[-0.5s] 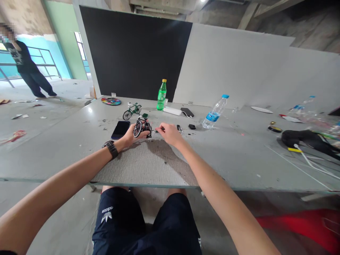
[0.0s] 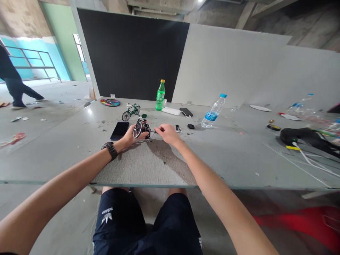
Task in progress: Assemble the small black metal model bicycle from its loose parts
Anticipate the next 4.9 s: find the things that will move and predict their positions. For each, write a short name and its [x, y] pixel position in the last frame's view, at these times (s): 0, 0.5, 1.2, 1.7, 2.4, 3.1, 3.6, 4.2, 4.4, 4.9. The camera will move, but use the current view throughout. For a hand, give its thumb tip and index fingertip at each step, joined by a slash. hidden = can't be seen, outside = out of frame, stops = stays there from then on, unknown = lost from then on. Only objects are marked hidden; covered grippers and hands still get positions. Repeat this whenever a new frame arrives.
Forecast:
black metal model bicycle: [141, 128] [147, 130] [150, 133] [149, 132] [150, 133] [151, 134] stops
small screwdriver: [157, 130] [184, 129] [172, 123] [176, 124] [188, 120] [180, 126] [177, 124] [165, 121] stops
small silver handlebar piece: hidden hidden hidden [170, 132] [170, 132] [170, 132] [171, 131] [152, 128] stops
left hand: [150, 133]/[149, 125] [146, 134]/[144, 121] [144, 134]/[146, 122] [145, 134]/[142, 124] [146, 134]/[142, 127] [146, 129]/[145, 128] [147, 128]/[147, 128] [151, 130]/[150, 129] stops
right hand: [154, 128]/[159, 134] [179, 138]/[186, 132] [168, 132]/[173, 128] [176, 130]/[176, 129] [187, 126]/[187, 127] [178, 132]/[181, 132] [171, 130]/[179, 128] [154, 128]/[166, 128] stops

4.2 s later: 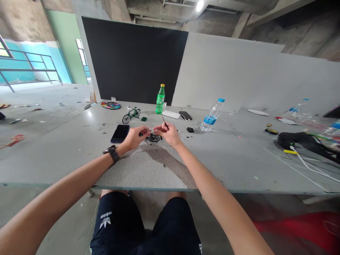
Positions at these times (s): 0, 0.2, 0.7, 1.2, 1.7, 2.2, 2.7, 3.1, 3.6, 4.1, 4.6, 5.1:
small screwdriver: [165, 124] [166, 124] [165, 124] [165, 123] [165, 124] [163, 124] [161, 127] [168, 123] [181, 128] [192, 126] [184, 130] [183, 129]
small silver handlebar piece: [152, 130] [151, 129] [151, 130] [151, 131] [150, 129] [150, 129] [150, 130] [152, 132] [149, 129] [149, 130] [146, 127] [146, 127]
right hand: [154, 131]/[165, 131] [155, 131]/[166, 130] [155, 129]/[165, 131] [155, 129]/[165, 130] [153, 130]/[165, 131] [153, 130]/[164, 131] [152, 131]/[164, 133] [160, 123]/[169, 127] [182, 134]/[179, 134] [193, 133]/[190, 132] [186, 137]/[185, 136] [185, 135]/[182, 134]

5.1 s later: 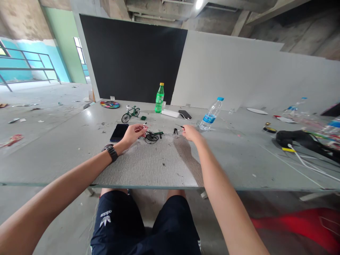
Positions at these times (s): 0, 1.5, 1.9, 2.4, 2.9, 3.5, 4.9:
small screwdriver: [182, 127] [159, 125] [162, 124] [161, 125] [163, 124] [162, 124] [175, 123]
right hand: [184, 134]/[182, 133] [151, 131]/[161, 131] [152, 130]/[162, 131] [150, 134]/[162, 131] [152, 131]/[163, 130] [152, 131]/[162, 131] [175, 125]/[172, 127]

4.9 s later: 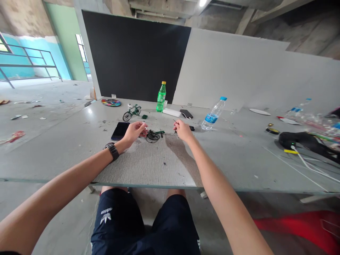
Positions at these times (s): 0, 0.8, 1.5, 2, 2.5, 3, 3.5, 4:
small screwdriver: [176, 123] [176, 126] [165, 129] [164, 128] [164, 129] [164, 129] [166, 127] [162, 130]
small silver handlebar piece: [144, 125] [146, 126] [151, 129] [152, 130] [151, 130] [150, 129] [146, 124] [146, 127]
left hand: [147, 123]/[146, 127] [147, 127]/[149, 126] [151, 130]/[153, 130] [150, 130]/[153, 129] [150, 129]/[154, 130] [150, 128]/[154, 128] [148, 128]/[148, 121] [151, 130]/[148, 131]
right hand: [176, 124]/[173, 126] [173, 128]/[172, 128] [156, 129]/[156, 127] [156, 128]/[155, 129] [155, 128]/[155, 129] [156, 129]/[155, 129] [157, 126]/[158, 127] [152, 127]/[153, 128]

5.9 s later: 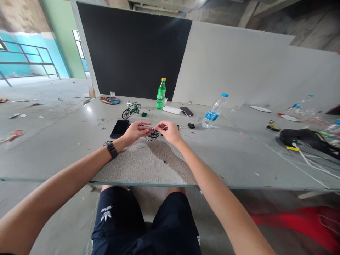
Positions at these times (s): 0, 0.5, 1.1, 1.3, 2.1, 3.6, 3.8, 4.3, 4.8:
small silver handlebar piece: [152, 128] [152, 128] [152, 128] [152, 127] [151, 127] [143, 125] stops
left hand: [150, 129]/[150, 124] [150, 127]/[150, 124] [151, 128]/[150, 124] [150, 128]/[150, 124] [151, 129]/[151, 126] [144, 123]/[144, 123] stops
right hand: [154, 127]/[156, 129] [154, 128]/[154, 130] [154, 126]/[154, 132] [153, 126]/[154, 132] [158, 124]/[161, 128] [149, 134]/[144, 133] [148, 134]/[143, 134] [149, 136]/[145, 137] [150, 137]/[145, 137]

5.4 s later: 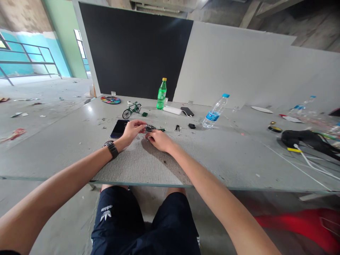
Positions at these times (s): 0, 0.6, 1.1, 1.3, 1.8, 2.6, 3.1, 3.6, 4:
right hand: [150, 138]/[145, 138] [151, 138]/[145, 138] [150, 138]/[145, 138] [150, 138]/[145, 138] [150, 138]/[145, 138] [149, 139]/[144, 139] [149, 139]/[144, 139] [155, 130]/[149, 129] [155, 131]/[150, 130]

